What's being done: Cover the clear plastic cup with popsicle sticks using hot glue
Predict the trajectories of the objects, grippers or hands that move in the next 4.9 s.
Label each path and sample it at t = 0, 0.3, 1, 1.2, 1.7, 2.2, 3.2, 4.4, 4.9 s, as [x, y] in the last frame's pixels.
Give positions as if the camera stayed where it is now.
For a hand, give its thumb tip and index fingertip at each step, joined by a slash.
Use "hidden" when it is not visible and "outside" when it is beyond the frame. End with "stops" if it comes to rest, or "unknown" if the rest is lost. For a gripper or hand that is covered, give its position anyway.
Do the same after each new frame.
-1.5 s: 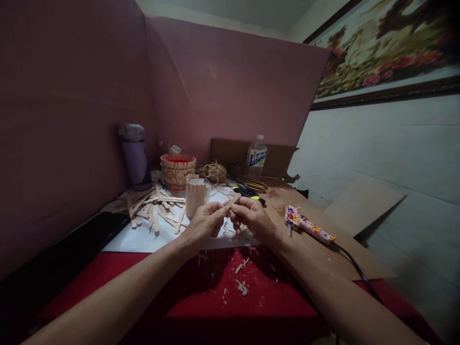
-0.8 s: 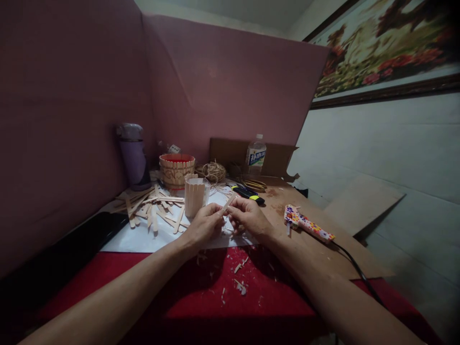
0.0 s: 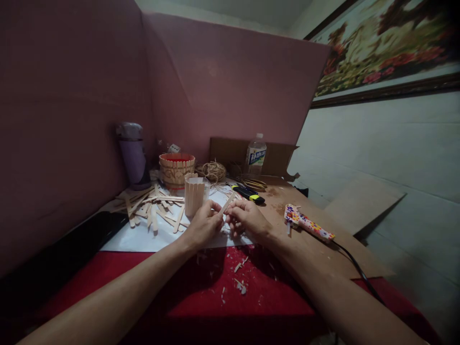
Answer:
wooden popsicle stick: [226, 205] [227, 205] [227, 204] [227, 205] [226, 205] [227, 204] [229, 202] [235, 203] [233, 205]
left hand: [229, 214]/[221, 212] [229, 213]/[221, 212] [230, 211]/[221, 213] [230, 211]/[221, 214] [233, 209]/[221, 213] [232, 210]/[222, 212] [231, 206]/[224, 215] [222, 214]/[223, 208] [226, 222]/[231, 213]
right hand: [226, 212]/[229, 214] [226, 210]/[230, 215] [224, 213]/[230, 217] [224, 212]/[229, 218] [225, 213]/[229, 217] [229, 208]/[232, 213] [240, 205]/[231, 194] [248, 186]/[251, 197] [245, 187]/[248, 199]

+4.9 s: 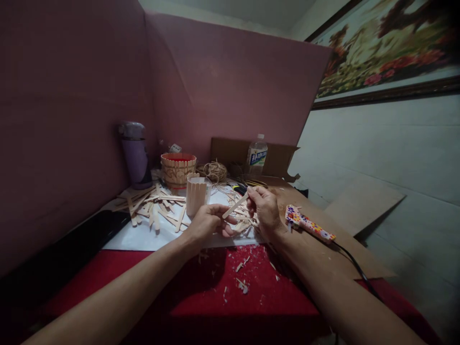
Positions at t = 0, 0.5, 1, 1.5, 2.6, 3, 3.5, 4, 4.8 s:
clear plastic cup partly covered with popsicle sticks: [198, 196] [198, 196] [198, 196] hidden [195, 183] [197, 180] [205, 190] [210, 192] [210, 195]
floral-patterned hot glue gun: [307, 223] [307, 223] [307, 223] [307, 223] [307, 223] [296, 217] [283, 188] [241, 221] [224, 225]
left hand: [228, 222]/[233, 213] [237, 210]/[230, 219] [199, 180]/[198, 183] unknown
right hand: [247, 187]/[249, 200] [243, 188]/[239, 204] [252, 183]/[248, 194] [250, 185]/[251, 193] [296, 207]/[293, 206] [298, 222]/[296, 222] [278, 210]/[294, 235] [250, 240]/[267, 250] [240, 243]/[253, 255]

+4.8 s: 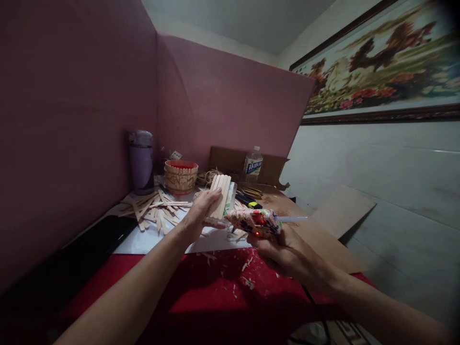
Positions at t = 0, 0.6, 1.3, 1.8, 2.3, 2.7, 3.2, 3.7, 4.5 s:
clear plastic cup partly covered with popsicle sticks: [220, 200] [221, 201] [223, 203] [224, 204] [225, 205] [226, 206] stops
floral-patterned hot glue gun: [257, 221] [256, 220] [261, 218] [263, 216] [268, 213] [269, 211] [273, 208] [275, 205] [276, 202]
left hand: [222, 190]/[225, 194] [222, 191]/[226, 195] [225, 193]/[225, 198] [226, 193]/[228, 199] [229, 195]/[231, 200] [230, 195]/[232, 199] stops
right hand: [253, 242]/[264, 251] [251, 239]/[260, 247] [253, 238]/[259, 249] [255, 233]/[264, 246] [259, 229]/[257, 237] [259, 226]/[257, 232] [259, 224]/[262, 234] [258, 221]/[270, 238] [262, 217]/[279, 237]

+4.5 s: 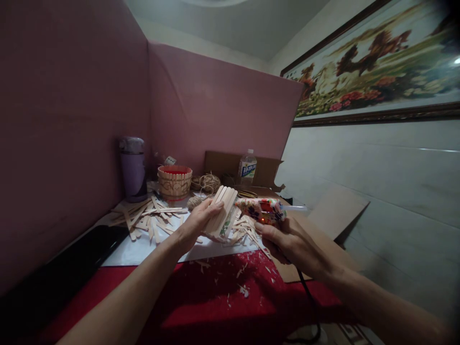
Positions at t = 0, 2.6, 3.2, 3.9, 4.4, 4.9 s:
floral-patterned hot glue gun: [263, 209] [266, 204] [266, 204] [264, 205] [270, 201] [276, 217]
right hand: [254, 223]/[272, 243] [258, 216]/[278, 245] [255, 216]/[277, 244] [256, 215]/[277, 243] [260, 212]/[278, 243] unknown

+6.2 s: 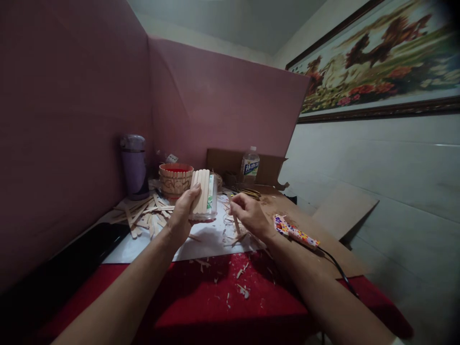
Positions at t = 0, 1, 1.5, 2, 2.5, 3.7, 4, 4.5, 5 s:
clear plastic cup partly covered with popsicle sticks: [203, 196] [225, 216] [224, 216] [224, 216] [225, 216] [227, 218] [228, 215] stops
left hand: [202, 187]/[206, 185] [225, 206]/[233, 209] [225, 206]/[234, 210] [226, 207]/[234, 210] [227, 206]/[235, 211] [230, 208]/[233, 209] [228, 205]/[232, 209] stops
right hand: [230, 204]/[229, 205] [243, 196]/[243, 190] [241, 196]/[242, 193] [241, 197]/[242, 194] [241, 196]/[242, 194] [238, 197]/[240, 195] [243, 193]/[239, 191] [239, 197]/[235, 189] [238, 198]/[235, 189]

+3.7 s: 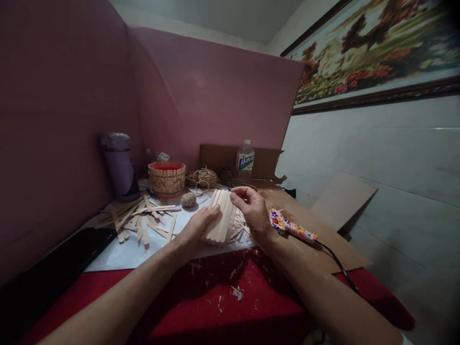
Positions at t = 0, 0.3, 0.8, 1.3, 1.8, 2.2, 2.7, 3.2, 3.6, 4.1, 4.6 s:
clear plastic cup partly covered with popsicle sticks: [218, 217] [219, 214] [217, 213] [217, 213] [211, 209] [203, 206] [204, 206] [201, 201] [199, 204] [204, 212] [206, 213]
left hand: [221, 206]/[225, 207] [218, 204]/[225, 206] [217, 202]/[226, 204] [216, 202]/[225, 203] [208, 199]/[219, 199] [195, 194]/[209, 195] [196, 194]/[208, 195] [197, 192]/[203, 191] [206, 205]/[198, 193] [213, 219]/[202, 196] [209, 221]/[208, 197]
right hand: [229, 194]/[231, 192] [234, 190]/[231, 188] [230, 194]/[227, 186] [229, 195]/[226, 186] [234, 195]/[231, 188] [208, 224]/[217, 214] [230, 201]/[229, 204] [255, 184]/[250, 197] [234, 195]/[232, 205] [236, 194]/[233, 205] [230, 200]/[228, 207]

